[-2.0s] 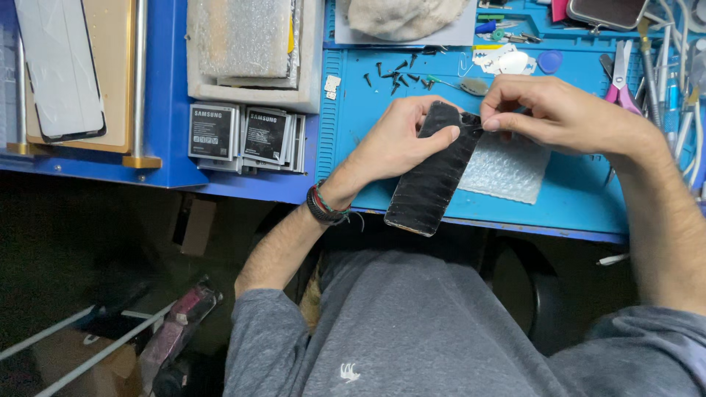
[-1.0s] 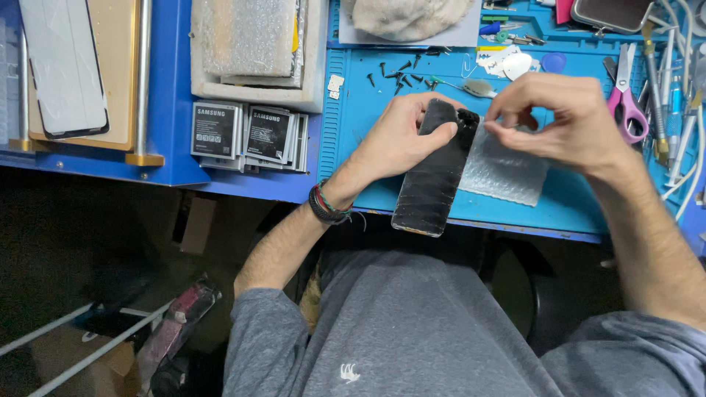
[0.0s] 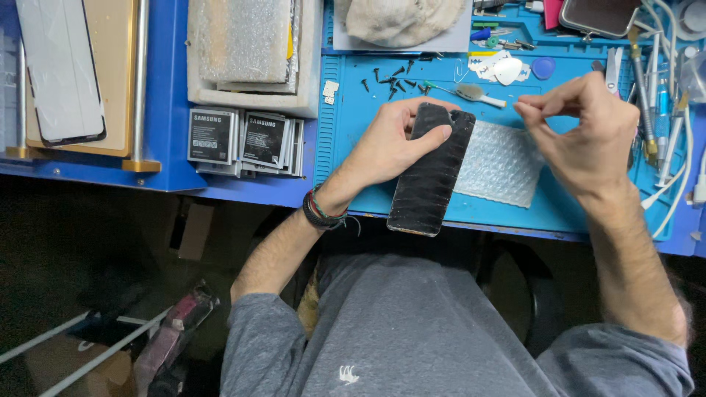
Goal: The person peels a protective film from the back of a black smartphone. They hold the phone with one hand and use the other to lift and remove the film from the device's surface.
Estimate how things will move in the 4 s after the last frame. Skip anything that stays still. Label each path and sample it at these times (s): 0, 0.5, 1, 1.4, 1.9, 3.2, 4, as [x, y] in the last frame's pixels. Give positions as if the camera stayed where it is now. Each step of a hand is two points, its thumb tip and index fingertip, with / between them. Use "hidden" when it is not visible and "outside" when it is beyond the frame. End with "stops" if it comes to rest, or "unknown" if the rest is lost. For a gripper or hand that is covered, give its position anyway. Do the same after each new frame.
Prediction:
left hand: [449, 129]/[462, 116] [450, 129]/[461, 115] [451, 129]/[463, 114] [451, 128]/[463, 114] [449, 124]/[445, 131] [436, 119]/[437, 117] [438, 122]/[440, 121]
right hand: [520, 99]/[549, 108] [496, 113]/[519, 116] [531, 113]/[503, 110] [548, 99]/[519, 86] [482, 104]/[483, 118] [465, 121]/[458, 140] [459, 115]/[460, 141]

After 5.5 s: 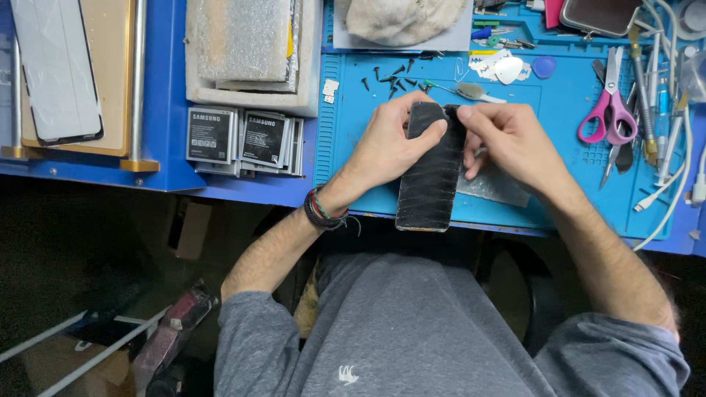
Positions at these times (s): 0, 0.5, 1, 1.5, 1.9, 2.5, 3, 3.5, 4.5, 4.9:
left hand: [437, 121]/[440, 118] [435, 120]/[439, 117] [442, 123]/[435, 124] [442, 125]/[435, 125] [444, 127]/[439, 125] [444, 124]/[439, 124] [443, 125]/[438, 126] [444, 125]/[439, 125] stops
right hand: [464, 114]/[459, 140] [483, 107]/[457, 122] [464, 115]/[470, 135] [478, 122]/[487, 132] [484, 124]/[484, 133] [488, 124]/[485, 134] [476, 130]/[476, 107] [482, 118]/[481, 128] [485, 140]/[479, 142] [467, 136]/[482, 127]

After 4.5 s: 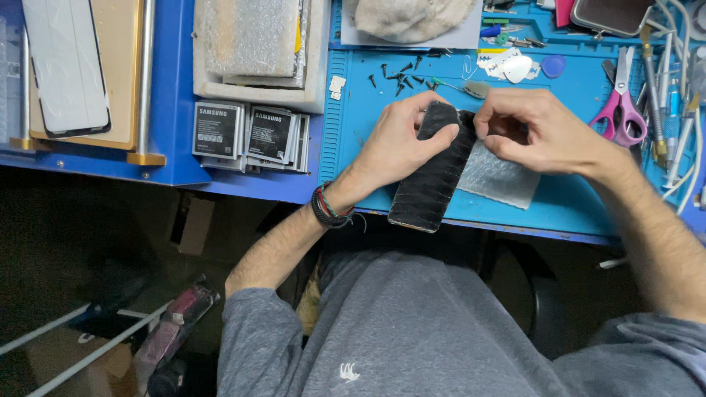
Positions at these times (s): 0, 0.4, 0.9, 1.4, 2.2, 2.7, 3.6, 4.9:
right hand: [492, 139]/[486, 140] [474, 134]/[489, 126] [480, 130]/[500, 139] [495, 134]/[514, 108] [500, 129]/[484, 134] [467, 144]/[484, 141] [480, 135]/[494, 137] [519, 113]/[550, 95]

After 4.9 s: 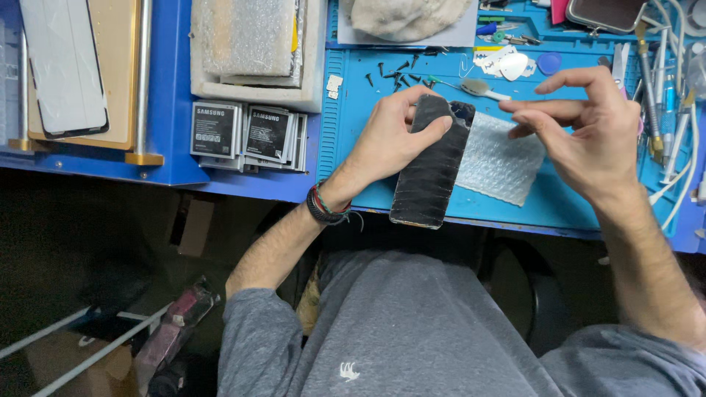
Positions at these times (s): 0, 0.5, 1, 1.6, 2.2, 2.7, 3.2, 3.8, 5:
left hand: [449, 121]/[445, 118] [448, 122]/[445, 119] [447, 119]/[443, 118] [436, 109]/[435, 106] [440, 109]/[432, 106] [434, 101]/[426, 100] [432, 103]/[425, 101] [439, 108]/[431, 105] [441, 106]/[430, 102]
right hand: [513, 110]/[544, 91] [513, 114]/[542, 109] [537, 113]/[524, 108] [469, 92]/[461, 123] [464, 111]/[454, 117] [466, 116]/[453, 124] [460, 125]/[448, 131] [465, 111]/[452, 123] [458, 121]/[444, 105]

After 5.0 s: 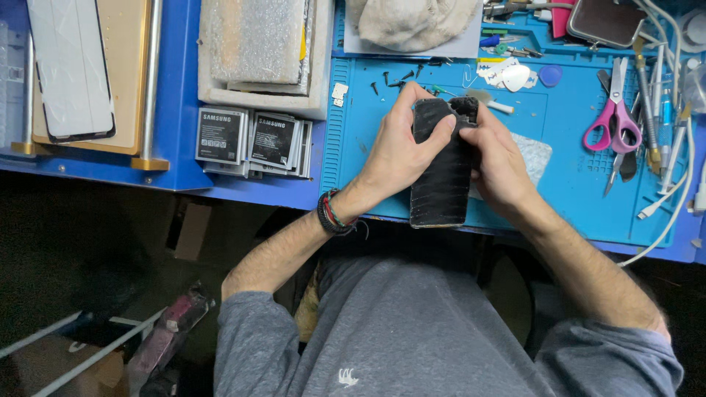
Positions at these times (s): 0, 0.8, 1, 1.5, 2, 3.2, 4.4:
right hand: [462, 130]/[448, 114] [469, 124]/[455, 111] [474, 121]/[454, 114] [468, 114]/[452, 104] [469, 121]/[453, 113] [493, 118]/[489, 111] [484, 119]/[487, 144]

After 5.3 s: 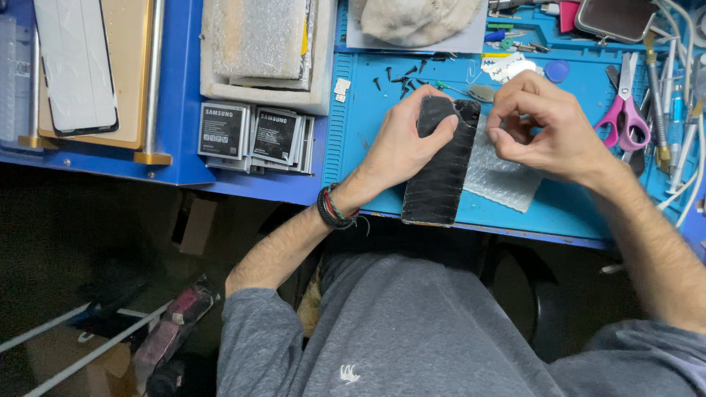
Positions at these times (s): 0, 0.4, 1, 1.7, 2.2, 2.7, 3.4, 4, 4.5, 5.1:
right hand: [491, 133]/[491, 131] [492, 137]/[490, 139] [473, 153]/[487, 116] [468, 135]/[476, 118] [497, 133]/[485, 147] [486, 135]/[482, 137] [522, 113]/[525, 112] [539, 95]/[581, 137] [544, 116]/[530, 101] [473, 116]/[470, 146]

